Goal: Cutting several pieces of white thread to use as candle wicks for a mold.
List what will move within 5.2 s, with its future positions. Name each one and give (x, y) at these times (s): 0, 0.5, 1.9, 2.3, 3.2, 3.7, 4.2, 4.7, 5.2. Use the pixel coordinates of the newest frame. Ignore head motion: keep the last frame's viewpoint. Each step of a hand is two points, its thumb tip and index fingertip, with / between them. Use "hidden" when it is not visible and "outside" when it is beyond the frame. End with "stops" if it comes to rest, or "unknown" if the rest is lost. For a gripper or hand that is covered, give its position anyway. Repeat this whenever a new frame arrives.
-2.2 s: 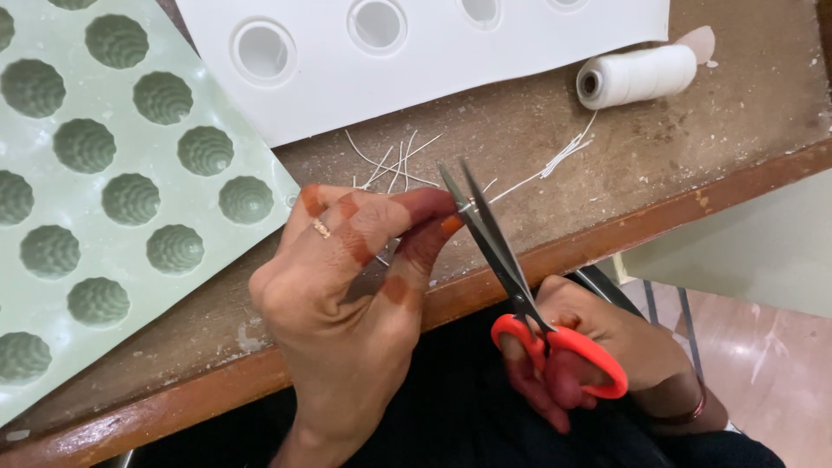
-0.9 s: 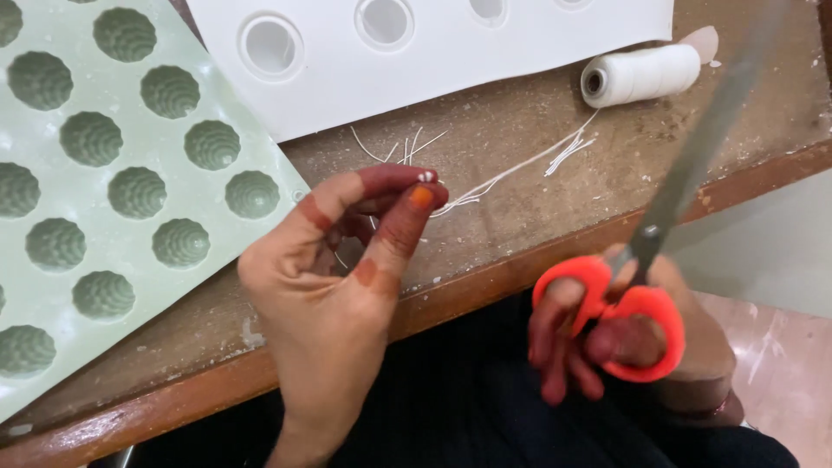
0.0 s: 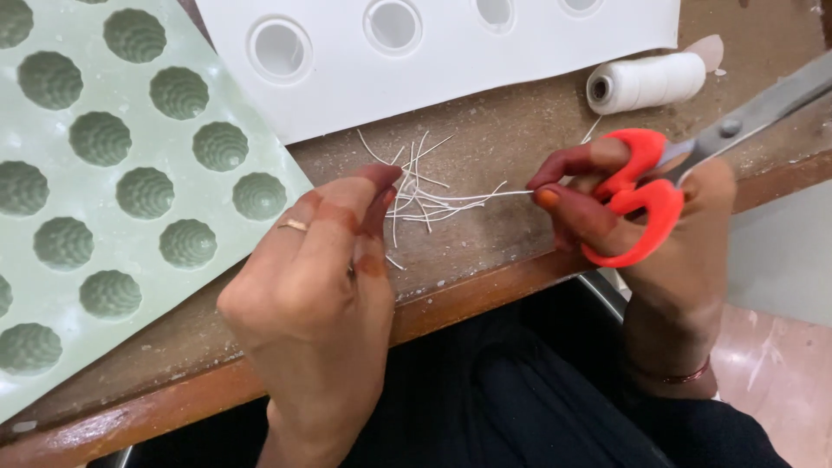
orange-handled scissors: (712, 139) (743, 143) (680, 125) (682, 128) (539, 317) (536, 312) (540, 313) (548, 314) (533, 298)
spool of white thread: (646, 82) (646, 82) (607, 84) (582, 98) stops
left hand: (371, 204)/(378, 180) (497, 228)/(492, 185) (470, 245)/(450, 219) (430, 224)/(418, 203) (438, 197)/(431, 158) (455, 203)/(439, 171) (465, 211)/(455, 133) (467, 224)/(476, 203) (461, 208)/(469, 182)
right hand: (547, 199)/(550, 185) (567, 206)/(570, 197) (509, 216)/(510, 211) (567, 235)/(541, 220) (554, 412)/(532, 408) (547, 404)/(536, 397) (556, 403)/(561, 399) (566, 409)/(565, 403) (531, 388)/(541, 391)

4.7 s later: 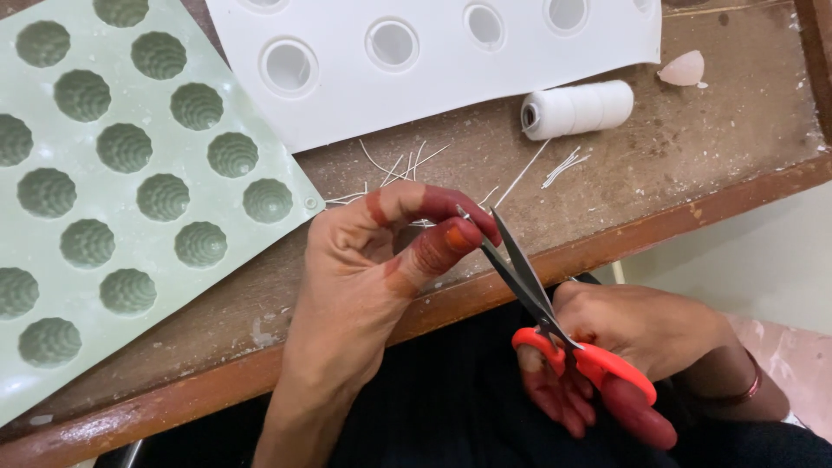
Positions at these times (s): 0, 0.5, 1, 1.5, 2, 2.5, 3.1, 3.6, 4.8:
orange-handled scissors: (547, 321) (532, 305) (516, 294) (504, 301) (497, 300) (493, 289) (488, 283) (495, 278) (462, 227)
left hand: (467, 234)/(475, 213) (461, 219)/(468, 193) (453, 210)/(453, 190) (456, 211)/(451, 193) (450, 209)/(452, 189) (427, 201)/(436, 183) (426, 199)/(429, 173) (415, 198)/(421, 175) (369, 190)/(366, 173)
right hand: (566, 415)/(565, 409) (532, 394)/(541, 397) (531, 391)/(534, 388) (511, 403)/(515, 406) (509, 414)/(475, 389) (533, 397)/(500, 372) (510, 367)/(483, 353) (532, 358)/(484, 308) (515, 276)/(501, 214)

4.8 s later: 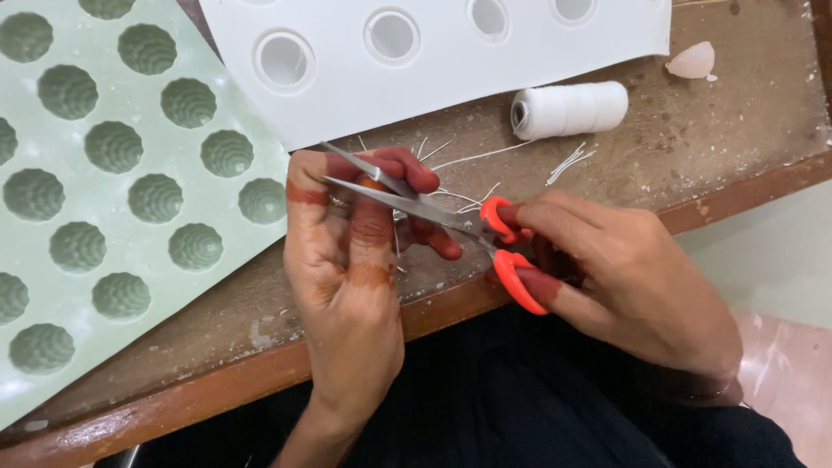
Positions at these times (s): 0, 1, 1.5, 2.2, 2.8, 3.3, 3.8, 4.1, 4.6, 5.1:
orange-handled scissors: (468, 226) (528, 271) (532, 278) (585, 103) (500, 119) (634, 70) (609, 82) (589, 99) (595, 82) (624, 64)
spool of white thread: (569, 110) (569, 110) (569, 110) (569, 110) (569, 110) (569, 110) (569, 110) (569, 110) (530, 134) (529, 138)
short piece of white thread: hidden hidden (427, 182) (396, 167) (399, 183) (382, 194) hidden hidden hidden hidden
left hand: (377, 188)/(374, 171) (433, 188)/(435, 184) (432, 185)/(441, 187) (403, 186)/(409, 173) (403, 203)/(413, 189) (360, 210)/(366, 175) (469, 210)/(461, 175) (491, 222)/(470, 196) (454, 219)/(435, 192) (469, 209)/(446, 180)
right hand: (521, 276)/(509, 213) (593, 375)/(504, 345) (563, 350)/(551, 361) (528, 194)/(535, 146) (484, 195)/(485, 176) (534, 165)/(544, 155) (524, 185)/(530, 170) (516, 197)/(521, 184) (505, 194)/(512, 165) (588, 131)/(591, 86)

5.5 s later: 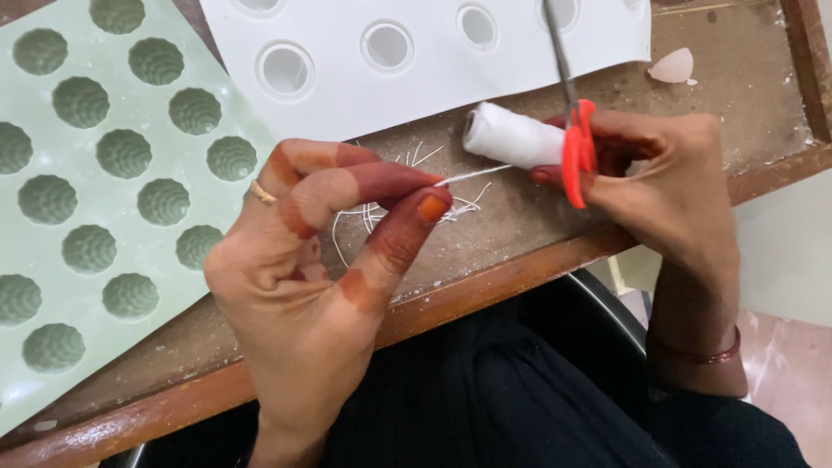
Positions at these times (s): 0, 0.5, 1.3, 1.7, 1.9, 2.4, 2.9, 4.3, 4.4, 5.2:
orange-handled scissors: (571, 101) (703, 84) (566, 339) (561, 328) (562, 324) (569, 317) (568, 303) (599, 201) (629, 157) (525, 109)
spool of white thread: (519, 138) (558, 121) stops
short piece of white thread: hidden hidden hidden hidden hidden hidden hidden (441, 168) (415, 161) (399, 172)
left hand: (438, 209)/(418, 176) (390, 192)/(369, 167) (443, 238)/(417, 198) (448, 232)/(412, 209) (444, 241)/(413, 209) (453, 239)/(453, 203) (446, 215)/(440, 189) (441, 186)/(440, 160) (417, 182)/(418, 153) (400, 190)/(408, 166)
right hand: (551, 171)/(565, 124) (684, 155)/(667, 134) (605, 423)/(512, 381) (607, 409)/(516, 375) (600, 399)/(525, 376) (614, 385)/(529, 368) (597, 359)/(527, 362) (627, 298)/(590, 275) (603, 275)/(590, 251) (481, 199)/(480, 163)

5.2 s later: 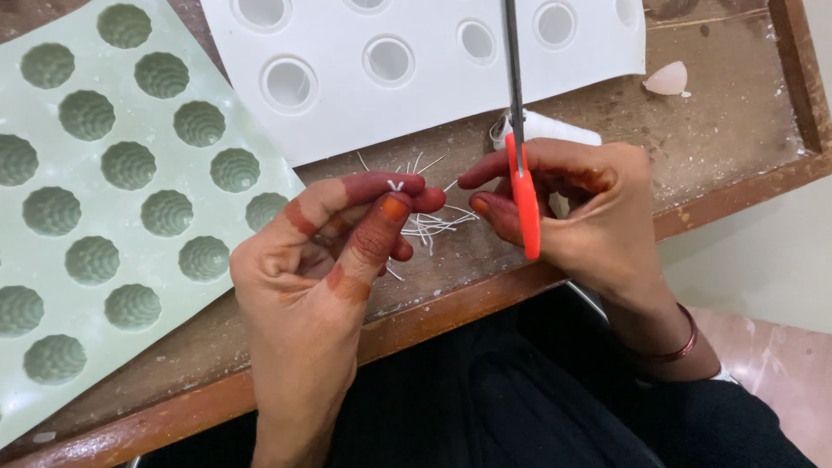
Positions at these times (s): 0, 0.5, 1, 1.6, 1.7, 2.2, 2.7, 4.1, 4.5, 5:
orange-handled scissors: (517, 124) (538, 118) (561, 111) (631, 77) (632, 77) (567, 106) (550, 106) (778, 100) (578, 251) (577, 279)
short piece of white thread: (394, 187) (373, 187) hidden hidden hidden hidden hidden hidden hidden hidden
left hand: (395, 205)/(403, 181) (371, 196)/(350, 151) (463, 222)/(445, 174) (427, 218)/(417, 200) (402, 222)/(390, 192) (480, 223)/(467, 186) (460, 208)/(456, 183) (388, 200)/(375, 169) (396, 177)/(393, 158) (399, 184)/(383, 163)
right hand: (476, 211)/(475, 176) (484, 200)/(486, 177) (497, 194)/(502, 174) (530, 171)/(540, 165) (535, 169)/(545, 163) (505, 199)/(513, 181) (492, 207)/(498, 179) (751, 195)/(670, 190) (569, 321)/(532, 356) (617, 352)/(576, 382)

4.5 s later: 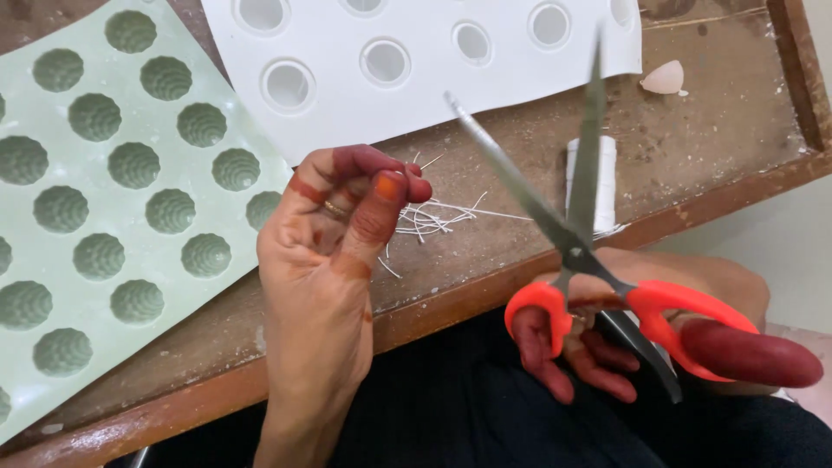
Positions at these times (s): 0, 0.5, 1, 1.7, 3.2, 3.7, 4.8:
orange-handled scissors: (576, 254) (574, 281) (572, 286) (533, 262) (553, 109) (506, 126) (483, 134)
left hand: (392, 183)/(390, 165) (395, 190)/(380, 170) (404, 197)/(383, 168) (401, 201)/(389, 179) (379, 187)/(384, 166) (383, 194)/(388, 173) (444, 242)/(404, 215)
right hand: (567, 323)/(532, 360) (613, 353)/(575, 385) (686, 376)/(592, 384) (589, 335)/(546, 350) (521, 234)/(508, 191) (473, 225)/(466, 195) (454, 226)/(451, 198)

